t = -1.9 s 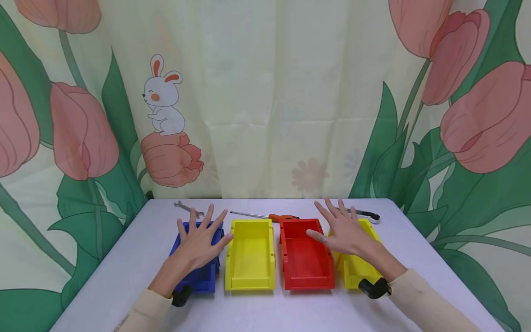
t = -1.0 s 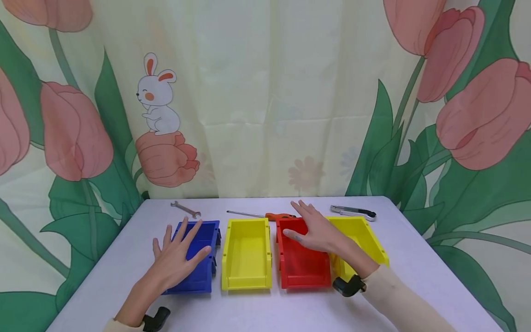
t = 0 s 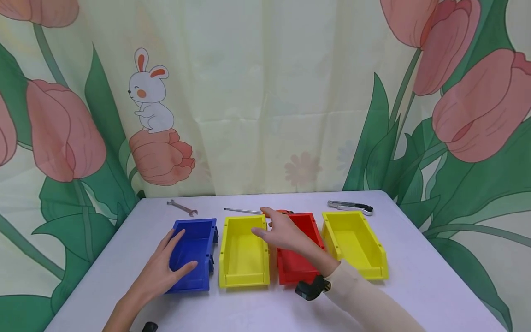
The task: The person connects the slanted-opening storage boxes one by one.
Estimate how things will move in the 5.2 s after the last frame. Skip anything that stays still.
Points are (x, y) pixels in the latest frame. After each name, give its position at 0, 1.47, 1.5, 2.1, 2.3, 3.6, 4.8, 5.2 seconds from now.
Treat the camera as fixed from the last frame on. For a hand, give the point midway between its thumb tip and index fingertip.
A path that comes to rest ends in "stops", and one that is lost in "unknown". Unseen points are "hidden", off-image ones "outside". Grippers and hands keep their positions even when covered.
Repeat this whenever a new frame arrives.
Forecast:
yellow storage box: (245, 252) (241, 252) (241, 252) (242, 251) (242, 247) (232, 236) stops
right hand: (259, 222) (259, 240) (259, 241) (260, 237) (259, 234) (250, 219) stops

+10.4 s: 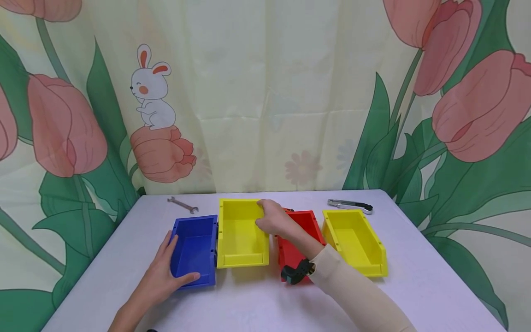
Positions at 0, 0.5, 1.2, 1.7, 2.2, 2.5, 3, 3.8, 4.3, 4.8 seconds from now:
yellow storage box: (243, 233) (244, 234) (240, 235) (239, 237) (238, 238) (237, 238) (238, 240) (238, 242) (239, 245) (240, 248)
right hand: (259, 214) (259, 215) (256, 214) (255, 214) (254, 215) (244, 212) (216, 228) (216, 233) unknown

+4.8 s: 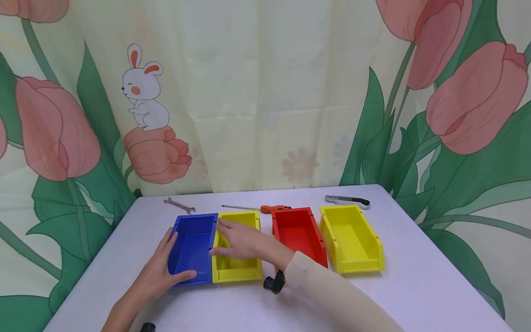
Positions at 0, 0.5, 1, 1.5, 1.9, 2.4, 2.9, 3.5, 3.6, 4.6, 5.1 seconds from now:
red storage box: (299, 241) (299, 241) (299, 241) (299, 243) (299, 243) (295, 236) (288, 229) (286, 229) (286, 229) stops
right hand: (214, 239) (225, 234) (287, 214) (308, 225) (312, 225) (310, 218) (302, 210) (300, 210) (300, 211) (279, 208) (257, 221)

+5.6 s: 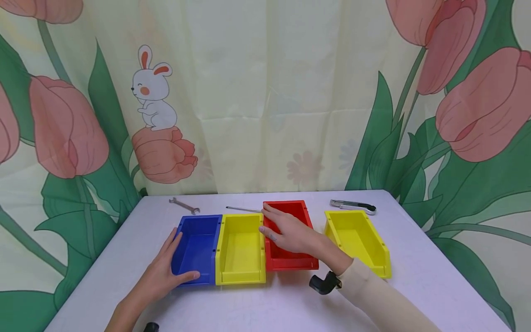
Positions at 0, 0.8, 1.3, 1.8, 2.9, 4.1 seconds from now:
right hand: (263, 223) (263, 226) (263, 228) (263, 229) (264, 234) (268, 233)

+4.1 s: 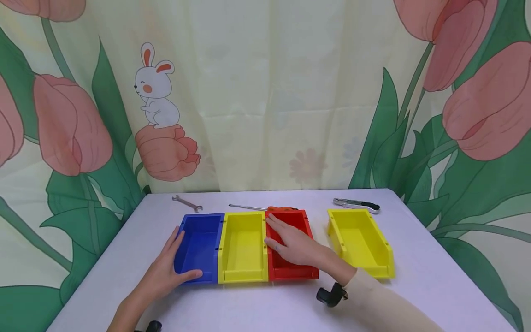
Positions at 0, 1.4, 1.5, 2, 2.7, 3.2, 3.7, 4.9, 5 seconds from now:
yellow storage box: (360, 243) (360, 243) (360, 244) (360, 243) (346, 231) (341, 229) (340, 230) stops
right hand: (270, 231) (379, 236) (379, 236) (379, 234) (365, 221) (361, 218) (359, 219) (327, 216) (322, 217)

